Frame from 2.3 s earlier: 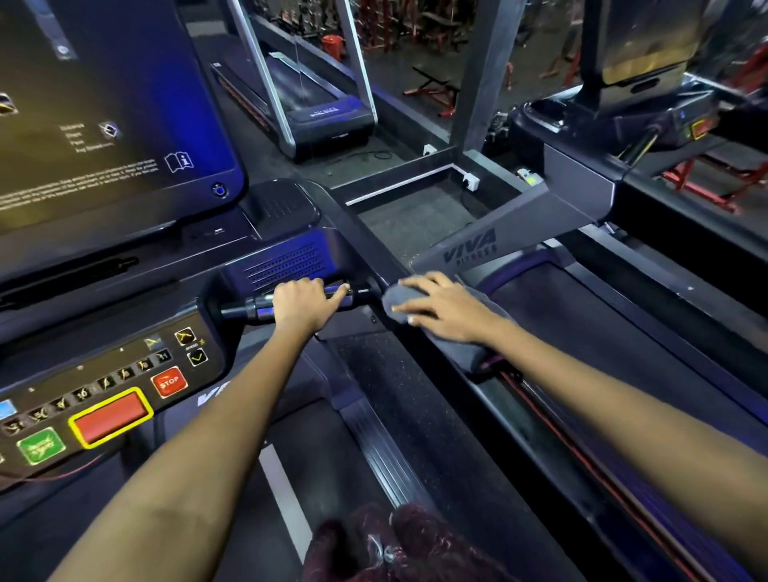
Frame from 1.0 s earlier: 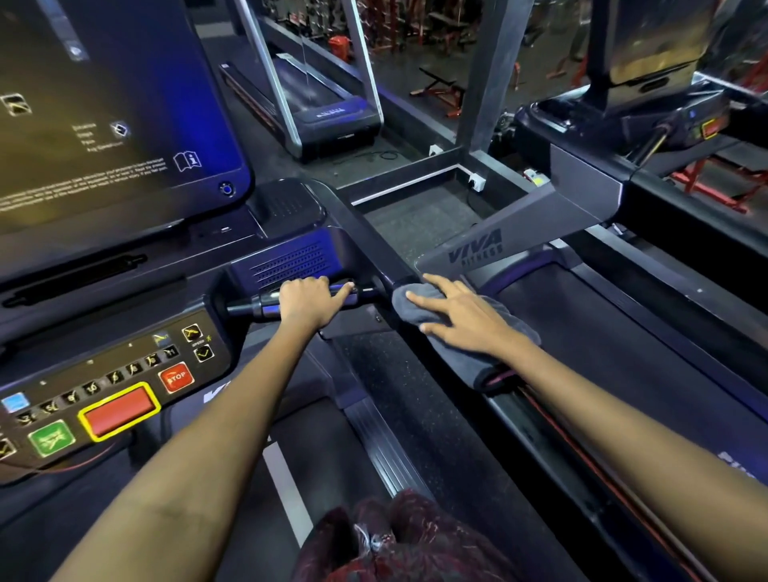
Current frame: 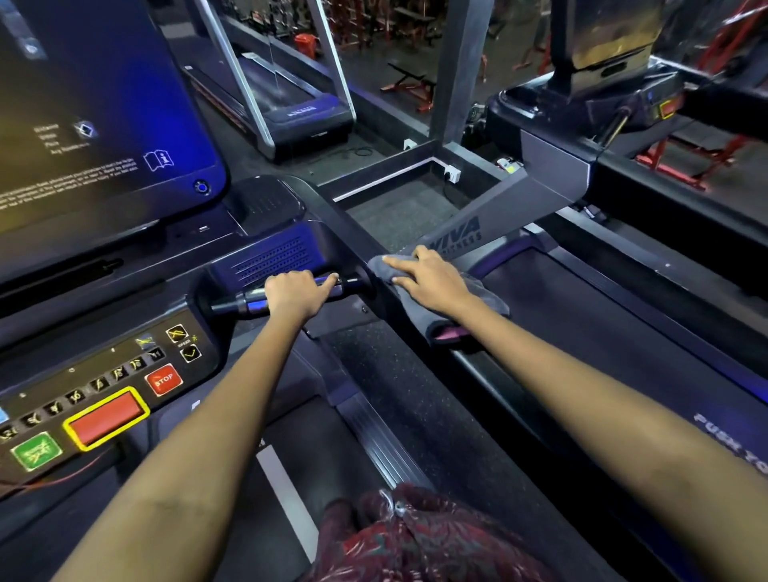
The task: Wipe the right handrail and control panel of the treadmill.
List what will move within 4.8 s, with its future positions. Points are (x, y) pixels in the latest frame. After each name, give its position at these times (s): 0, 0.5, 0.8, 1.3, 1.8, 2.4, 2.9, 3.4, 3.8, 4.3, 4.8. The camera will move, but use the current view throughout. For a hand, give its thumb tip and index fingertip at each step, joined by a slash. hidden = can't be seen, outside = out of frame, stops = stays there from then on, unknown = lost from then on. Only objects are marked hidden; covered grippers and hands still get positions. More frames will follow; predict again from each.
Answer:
gray cleaning cloth with pink underside: (439, 299) (440, 301) (458, 321) (463, 357) (439, 378) (440, 369) (436, 392) (445, 394) (459, 410) (472, 434) (491, 472)
left hand: (335, 275)/(304, 288) (332, 275)/(301, 278) (334, 274)/(300, 267) (380, 270)/(384, 243) (390, 276)/(398, 260) (404, 284)/(407, 276) (425, 292)/(423, 273) (434, 314)/(440, 308) (469, 315)/(457, 312) (470, 351)/(474, 340) (458, 368)/(474, 343)
right hand: (394, 275)/(385, 253) (401, 276)/(393, 254) (412, 294)/(404, 269) (414, 322)/(417, 291) (437, 324)/(450, 313) (426, 326)/(441, 307) (435, 360)/(461, 340) (443, 361)/(464, 343) (482, 350)/(505, 339) (481, 402)/(510, 385) (503, 443)/(535, 422)

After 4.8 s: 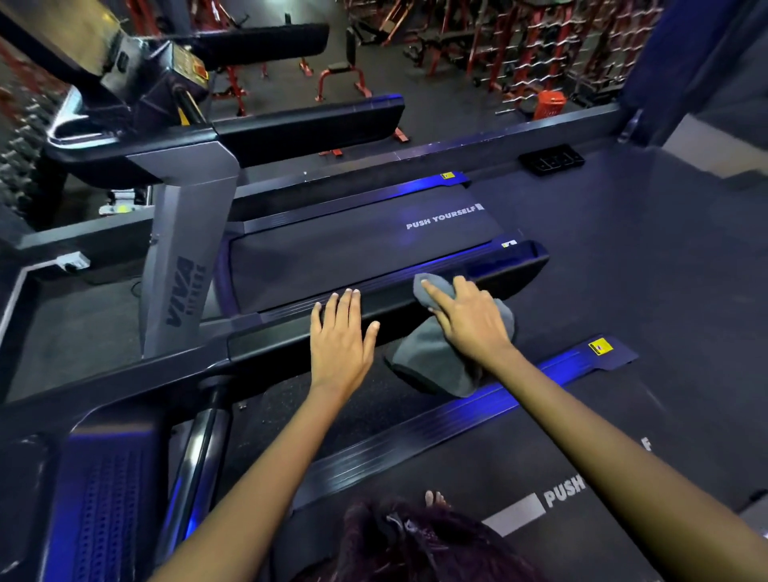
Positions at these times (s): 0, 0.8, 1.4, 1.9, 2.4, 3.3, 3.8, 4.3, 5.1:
gray cleaning cloth with pink underside: (452, 336) (466, 332) (506, 306) (513, 305) (515, 306) (538, 309) (524, 309) (531, 300) (461, 328)
left hand: (372, 323)/(350, 303) (418, 307)/(393, 285) (438, 291)/(409, 276) (439, 298)/(414, 282) (469, 281)/(452, 249) (492, 308)/(477, 252) (490, 311)/(477, 252) (481, 311)/(473, 255) (319, 363)/(319, 311)
right hand: (436, 318)/(431, 289) (446, 302)/(436, 273) (492, 263)/(489, 247) (489, 264)/(484, 247) (501, 268)/(494, 246) (531, 267)/(528, 248) (526, 278)/(528, 252) (538, 262)/(530, 256) (452, 282)/(459, 261)

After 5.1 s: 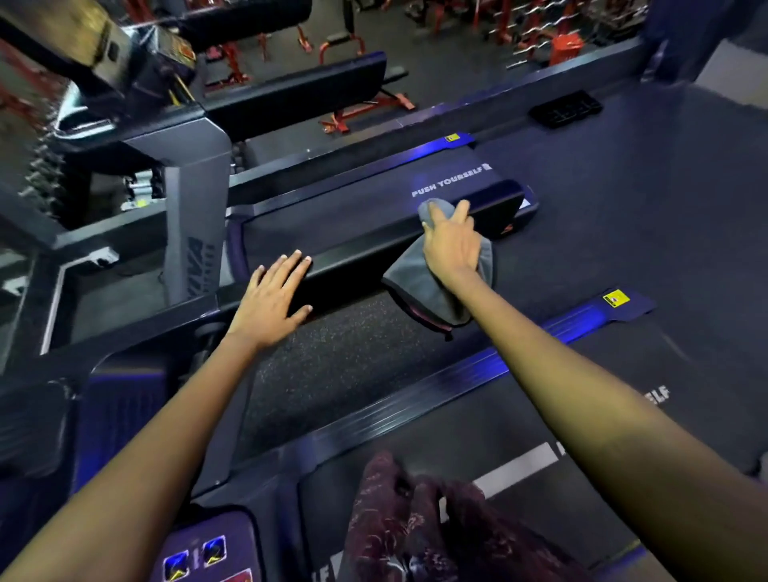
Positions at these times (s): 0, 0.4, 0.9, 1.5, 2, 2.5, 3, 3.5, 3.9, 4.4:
gray cleaning cloth with pink underside: (439, 269) (371, 298) (294, 339) (326, 323) (340, 314) (362, 313) (376, 310) (415, 285) (436, 278) (445, 272)
left hand: (305, 308)/(301, 260) (271, 327)/(261, 275) (241, 309)/(241, 273) (284, 330)/(270, 275) (295, 328)/(280, 274) (355, 310)/(306, 257) (381, 298)/(342, 252) (410, 287)/(375, 243) (423, 255)/(397, 234) (433, 278)/(429, 215)
right hand: (426, 223)/(433, 203) (348, 258)/(360, 228) (295, 350)/(285, 316) (322, 312)/(321, 285) (333, 298)/(330, 270) (354, 298)/(351, 270) (388, 289)/(396, 266) (422, 266)/(433, 245) (445, 259)/(456, 237) (440, 259)/(451, 237)

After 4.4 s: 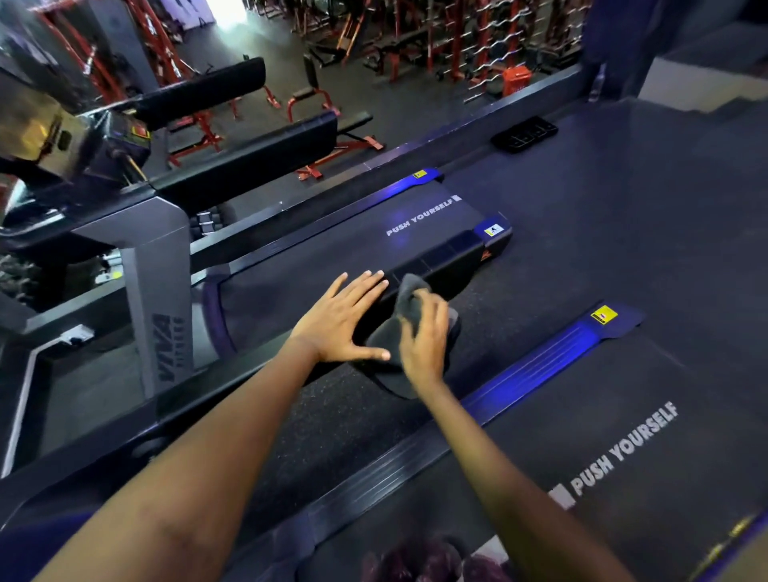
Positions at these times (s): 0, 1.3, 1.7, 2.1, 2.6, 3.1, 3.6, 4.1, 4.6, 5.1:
gray cleaning cloth with pink underside: (409, 340) (419, 332) (442, 317) (473, 317) (484, 338) (476, 346) (484, 325) (510, 244) (513, 236) (499, 225)
left hand: (393, 355)/(383, 280) (393, 353)/(386, 277) (394, 334)/(386, 276) (462, 254)/(450, 232) (466, 243)/(441, 243) (470, 234)/(441, 236) (468, 236)/(441, 230) (445, 238)/(423, 220) (445, 240)/(416, 222) (445, 239)/(416, 239)
right hand: (402, 326)/(410, 300) (415, 306)/(429, 285) (448, 286)/(462, 261) (481, 274)/(478, 251) (481, 287)/(472, 269) (473, 290)/(460, 272) (482, 267)/(471, 250) (474, 228)/(451, 226) (474, 224)/(450, 226) (464, 223)/(443, 230)

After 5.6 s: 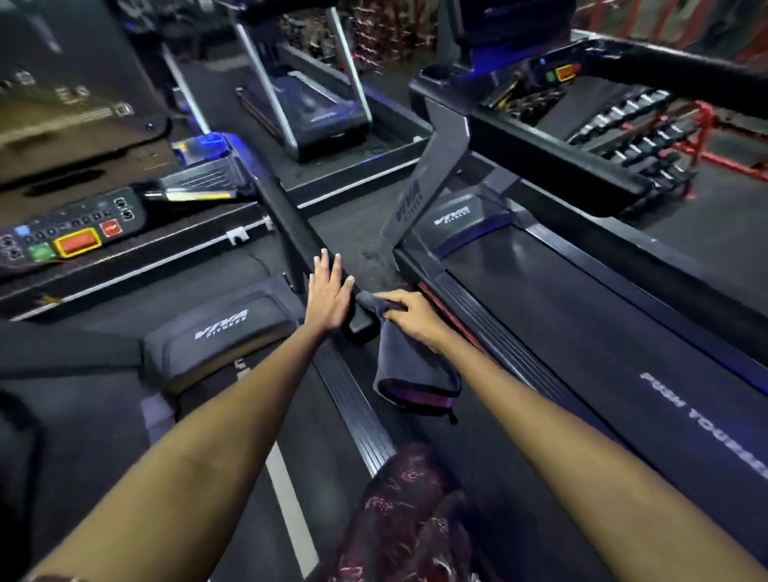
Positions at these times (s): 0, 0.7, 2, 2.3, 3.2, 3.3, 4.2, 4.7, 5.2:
gray cleaning cloth with pink underside: (410, 355) (381, 328) (396, 346) (405, 342) (374, 302) (362, 287) (346, 252) (330, 229) (317, 222)
left hand: (348, 278)/(334, 255) (343, 276)/(332, 270) (350, 267)/(336, 279) (353, 267)/(332, 281) (353, 277)/(333, 293) (353, 277)/(331, 293) (341, 279)/(312, 260) (333, 245)/(304, 247) (340, 239)/(307, 243)
right hand: (390, 319)/(376, 300) (368, 297)/(357, 277) (378, 312)/(360, 288) (393, 323)/(369, 302) (357, 276)/(336, 256) (342, 258)/(324, 239) (325, 240)/(311, 221) (311, 215)/(293, 202) (299, 199)/(283, 181)

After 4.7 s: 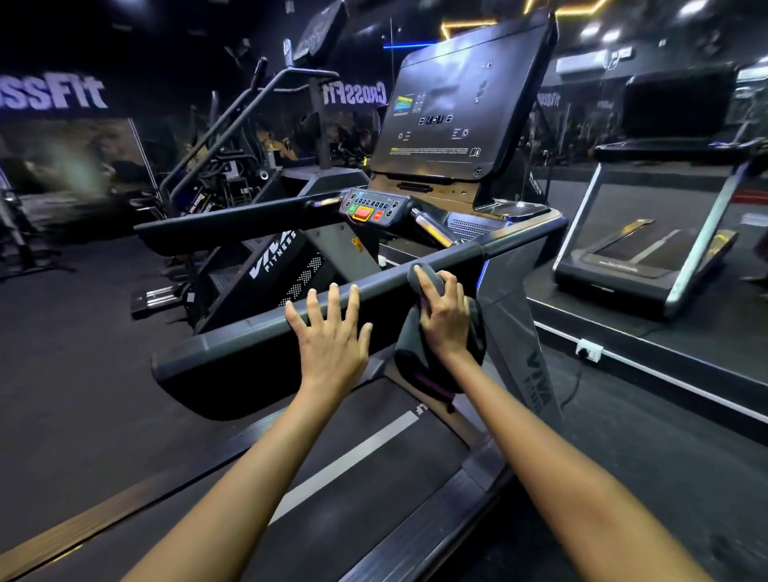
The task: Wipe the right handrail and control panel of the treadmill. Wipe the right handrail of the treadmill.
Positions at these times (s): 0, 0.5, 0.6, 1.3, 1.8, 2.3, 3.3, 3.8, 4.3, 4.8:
gray cleaning cloth with pink underside: (439, 335) (462, 325) (442, 339) (460, 432) outside hidden hidden hidden hidden hidden
left hand: (363, 326)/(343, 297) (368, 326)/(344, 293) (374, 328)/(347, 290) (458, 364)/(463, 368) outside unknown
right hand: (427, 296)/(423, 267) (460, 282)/(465, 252) (441, 293)/(445, 259) (444, 403)/(483, 349) outside unknown

